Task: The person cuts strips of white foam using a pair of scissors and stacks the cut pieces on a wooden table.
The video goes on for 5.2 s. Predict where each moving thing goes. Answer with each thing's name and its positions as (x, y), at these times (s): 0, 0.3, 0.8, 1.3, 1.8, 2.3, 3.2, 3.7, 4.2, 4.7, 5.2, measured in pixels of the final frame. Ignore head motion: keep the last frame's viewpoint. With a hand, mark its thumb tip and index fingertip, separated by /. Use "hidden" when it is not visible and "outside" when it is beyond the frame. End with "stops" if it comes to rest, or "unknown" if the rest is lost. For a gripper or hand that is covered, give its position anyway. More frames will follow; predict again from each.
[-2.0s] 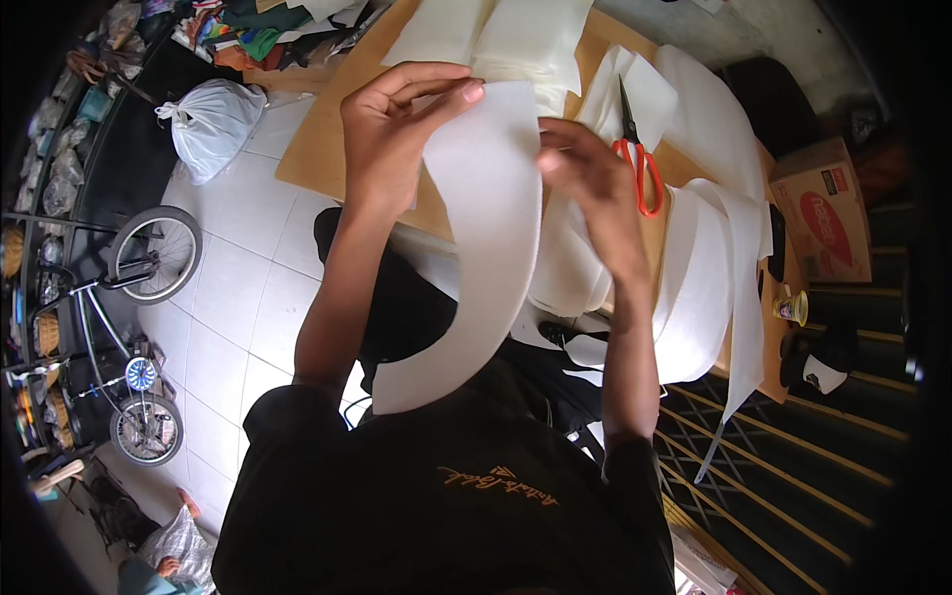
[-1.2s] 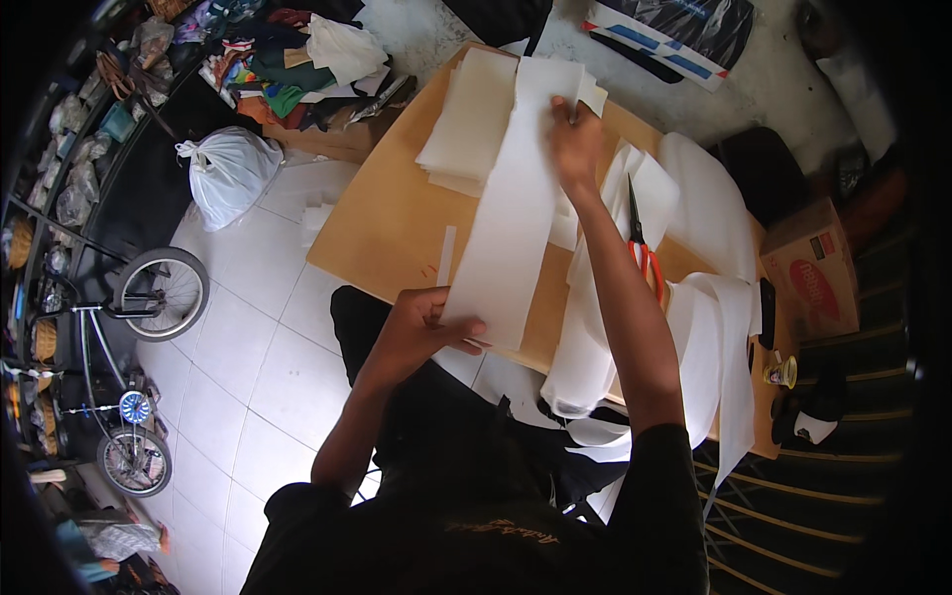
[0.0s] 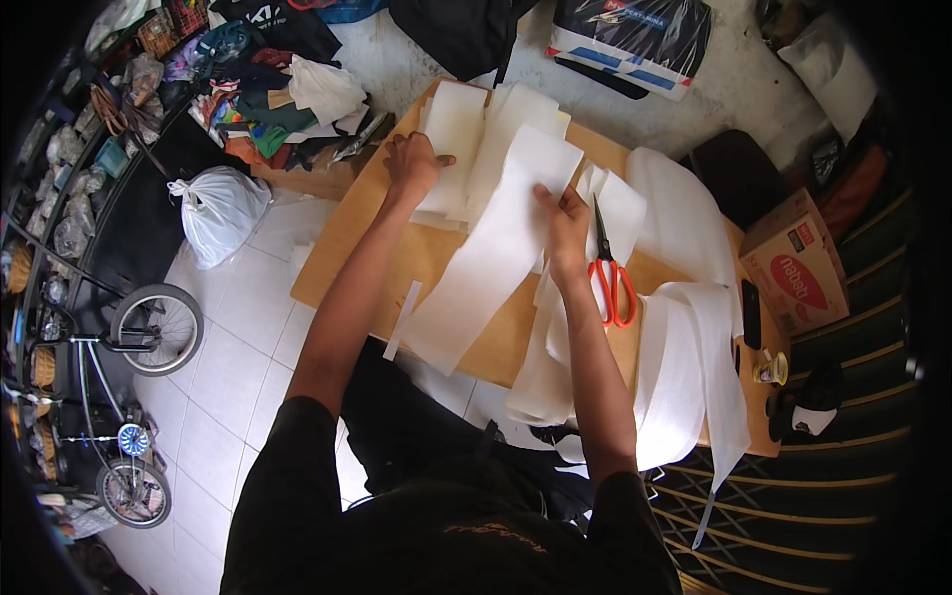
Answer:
long white foam strip: (495, 248) (489, 254) (519, 257) (500, 280) (509, 383) (520, 428) (531, 434) (537, 428) (526, 419) (517, 438) (459, 463)
shorter white foam strip: (452, 143) (454, 139) (419, 130) (440, 229) (499, 311) (538, 377) (559, 392) hidden hidden hidden hidden
left hand: (449, 164)/(423, 148) (443, 152)/(426, 142) (407, 107)/(394, 103) (424, 260)/(440, 194) (452, 378)/(446, 312) (474, 378)/(510, 372) (501, 418)/(516, 392) (511, 415)/(525, 386) (496, 397)/(509, 380) (478, 437)/(497, 424) (422, 449)/(463, 429)
right hand: (540, 186)/(536, 186) (535, 190)/(530, 190) (561, 183)/(551, 185) (540, 168)/(516, 168) (530, 360)/(532, 332) (538, 423)/(548, 388) (564, 409)/(579, 375) (567, 406)/(584, 377) (537, 414)/(551, 387) (522, 440)/(535, 412) (485, 458)/(487, 442)

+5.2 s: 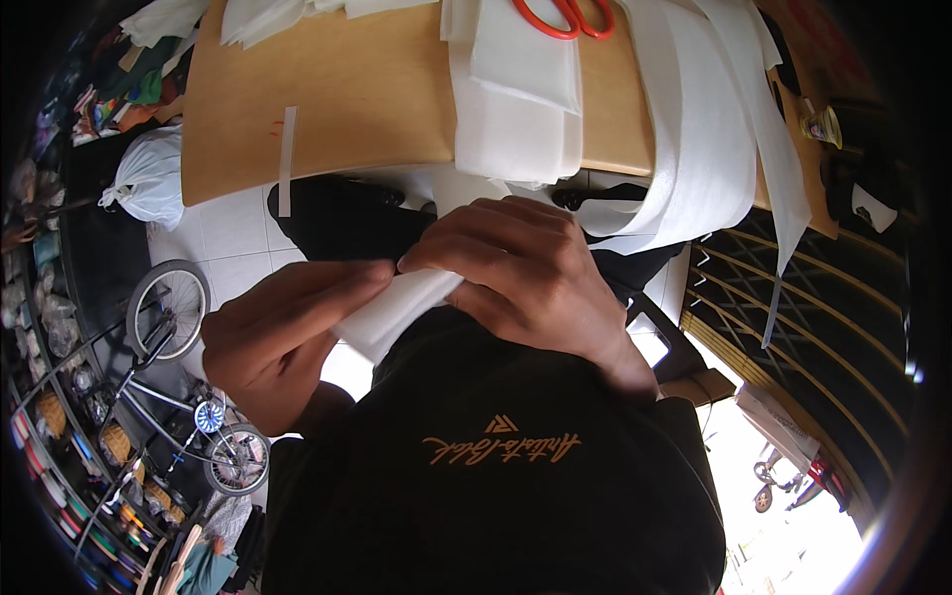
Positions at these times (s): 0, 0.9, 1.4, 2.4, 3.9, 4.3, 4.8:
long white foam strip: (394, 309) (419, 83) (408, 97) (428, 89) (318, 159) (308, 147) (345, 122)
red-handled scissors: (562, 12) (562, 12) (562, 12) (562, 12) outside outside (592, 268)
left hand: (339, 309)/(362, 264) (201, 178)/(205, 146) (500, 132)/(534, 89) (343, 208)/(330, 195) (346, 165)/(315, 139) (361, 140)/(318, 111) (407, 107)/(363, 84)
right hand: (443, 282)/(427, 261) (610, 116)/(600, 90) (592, 149)/(586, 117) (611, 142)/(600, 108) outside/(590, 14) (647, 38)/(631, 42) (599, 383)/(552, 270)

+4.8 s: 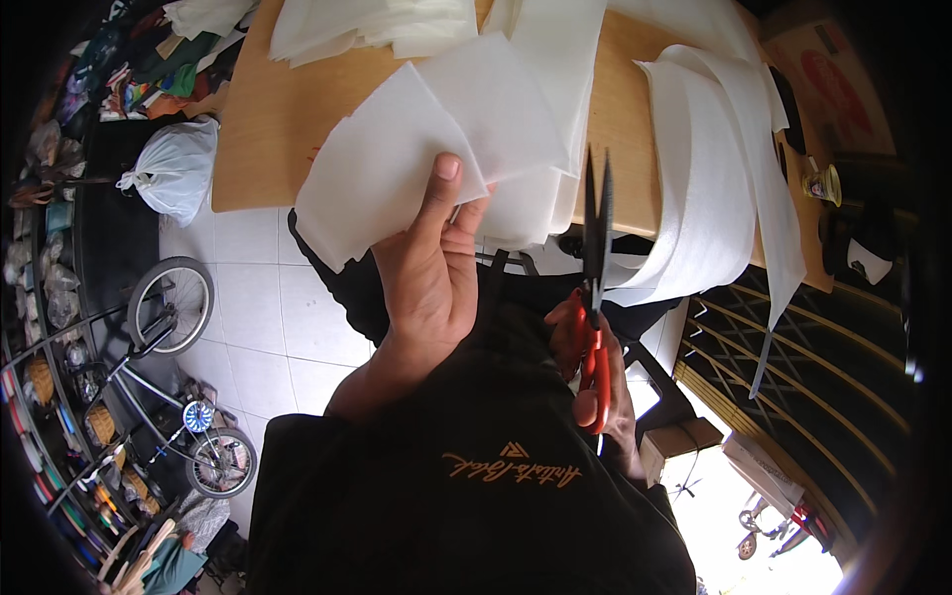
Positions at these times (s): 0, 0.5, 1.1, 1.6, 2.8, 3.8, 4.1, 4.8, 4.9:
long white foam strip: (390, 164) (389, 162) (427, 173) (489, 181) (521, 184) (514, 110) (520, 114) (141, 248) (141, 131)
shorter white foam strip: hidden hidden hidden hidden hidden hidden hidden (198, 199) (183, 211)
red-handled scissors: (593, 320) (552, 338) (546, 317) (583, 325) (592, 318) (629, 220) (653, 231) (647, 197) (639, 193)
left hand: (450, 161)/(408, 128) (450, 158)/(404, 129) (487, 187)/(436, 145) (577, 208)/(535, 155) (606, 233)/(594, 195) (633, 161)/(622, 149) (635, 178)/(621, 155) (103, 284)/(114, 231) (96, 157)/(108, 140)
right hand: (591, 422)/(556, 317) (521, 439)/(541, 328) (517, 428)/(538, 316) (539, 373)/(566, 344) (561, 351)/(569, 327) (613, 240)/(603, 252) (639, 242)/(619, 267) (634, 204)/(619, 248) (622, 199)/(612, 244)

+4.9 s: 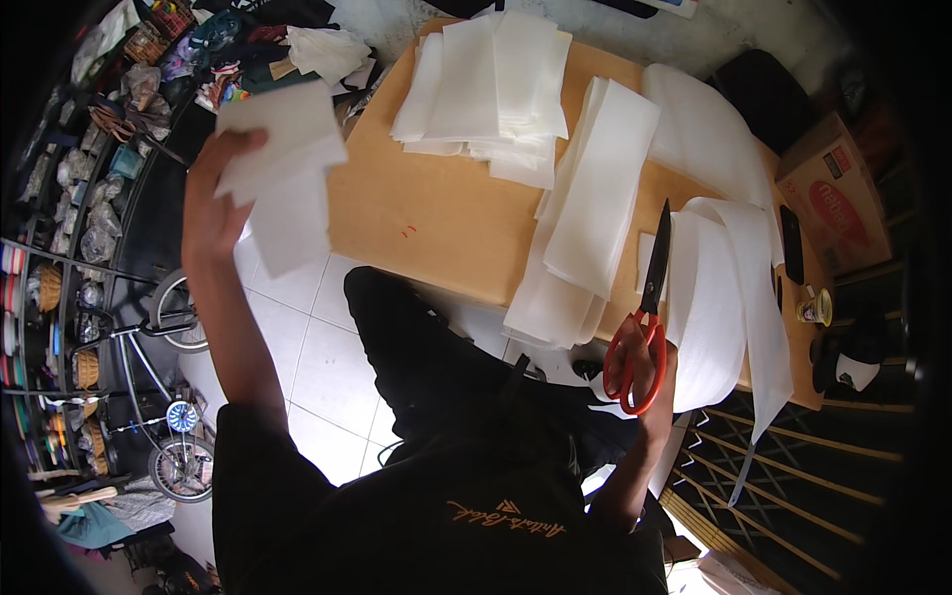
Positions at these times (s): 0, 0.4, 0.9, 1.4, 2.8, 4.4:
long white foam strip: (283, 146) (430, 29) (438, 73) (439, 54) (421, 71) (428, 56)
red-handled scissors: (647, 315) (649, 327) (642, 322) (663, 286) (653, 265) (654, 258)
left hand: (239, 142)/(249, 134) (420, 31)/(430, 30) (428, 107)/(421, 124) (508, 97)/(459, 80) (420, 123)/(434, 104) (466, 93)/(406, 49)
right hand: (634, 319)/(621, 354) (631, 333)/(616, 360) (623, 332)/(622, 362) (648, 302)/(655, 334) (630, 282)/(647, 304) (636, 276)/(649, 295)

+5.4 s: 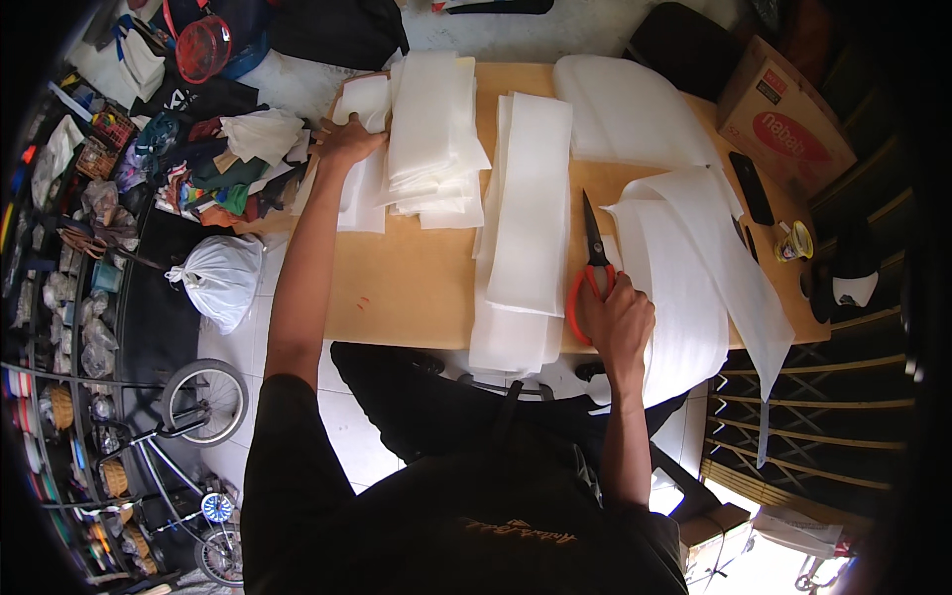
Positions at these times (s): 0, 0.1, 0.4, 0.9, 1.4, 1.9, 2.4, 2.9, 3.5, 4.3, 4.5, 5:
long white foam strip: (354, 126) (351, 125) (346, 145) stops
bundle of long white foam strips: (525, 223) (525, 223) (525, 223) (524, 244) (529, 239) (527, 243) (529, 234) (552, 216) (555, 360) (562, 398) (567, 395) (571, 383)
flat white foam strip: hidden hidden hidden hidden hidden hidden hidden (557, 68) (544, 263) (573, 305) (550, 297) (565, 287)
left hand: (384, 132)/(345, 115) (376, 130)/(340, 111) (527, 315)/(540, 281) (475, 259)/(480, 238) (503, 368)/(518, 343) (524, 360)/(519, 349) (520, 356)/(516, 348) (498, 334)/(474, 303) (514, 403)/(486, 341) (517, 411)/(508, 365) (528, 412)/(509, 351) (528, 406)/(506, 344)
right hand: (593, 278)/(611, 296) (592, 277)/(610, 296) (593, 275)/(610, 290) (582, 280)/(599, 294) (582, 285)/(609, 289) (521, 160)/(564, 154) (520, 158)/(540, 150) (584, 166)/(594, 146) (548, 396)/(569, 331) (556, 416)/(610, 362) (552, 412)/(601, 356) (548, 408)/(614, 330)

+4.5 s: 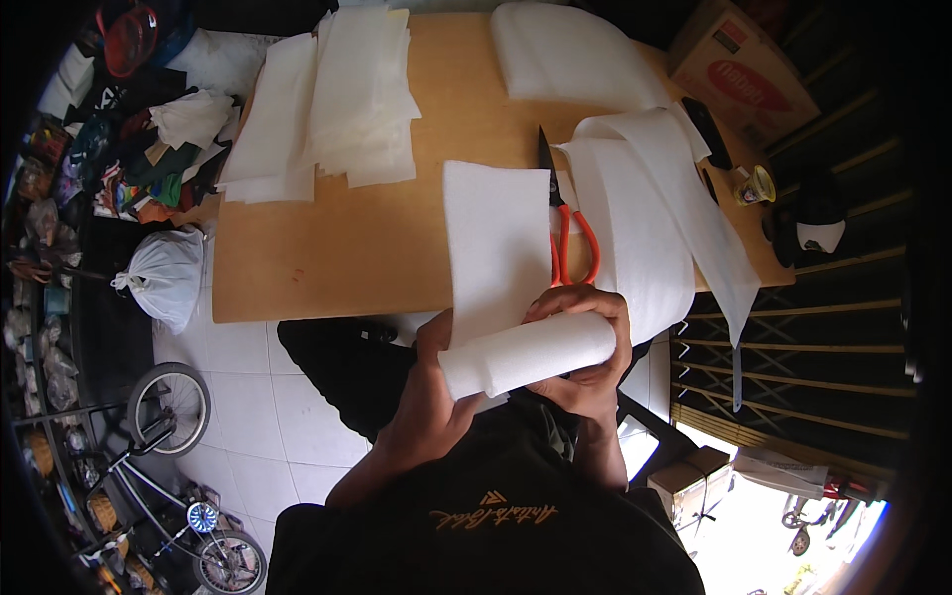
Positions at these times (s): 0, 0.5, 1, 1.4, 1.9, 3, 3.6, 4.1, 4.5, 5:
bundle of long white foam strips: (528, 353) (531, 338) (536, 349) (549, 373) (630, 402) (633, 340) (613, 296) (560, 290) (558, 300) (553, 291)
flat white foam strip: (498, 245) (513, 233) (512, 238) (475, 267) (348, 362) (267, 104) (304, 130) stops
left hand: (487, 375)/(458, 309) (487, 369)/(454, 302) (504, 377)/(461, 292) (437, 333)/(465, 292) (314, 327)/(283, 291) (270, 102)/(265, 50) (310, 85)/(323, 74) (513, 289)/(515, 252) (499, 291)/(494, 258) (503, 294)/(501, 261)
right hand: (514, 373)/(563, 306) (509, 369)/(573, 277) (502, 382)/(524, 322) (528, 385)/(533, 357) (812, 401)/(816, 394) (723, 294)/(713, 273) (653, 268)/(647, 219) (595, 283)/(589, 219) (605, 301)/(611, 220) (584, 291)/(591, 256)

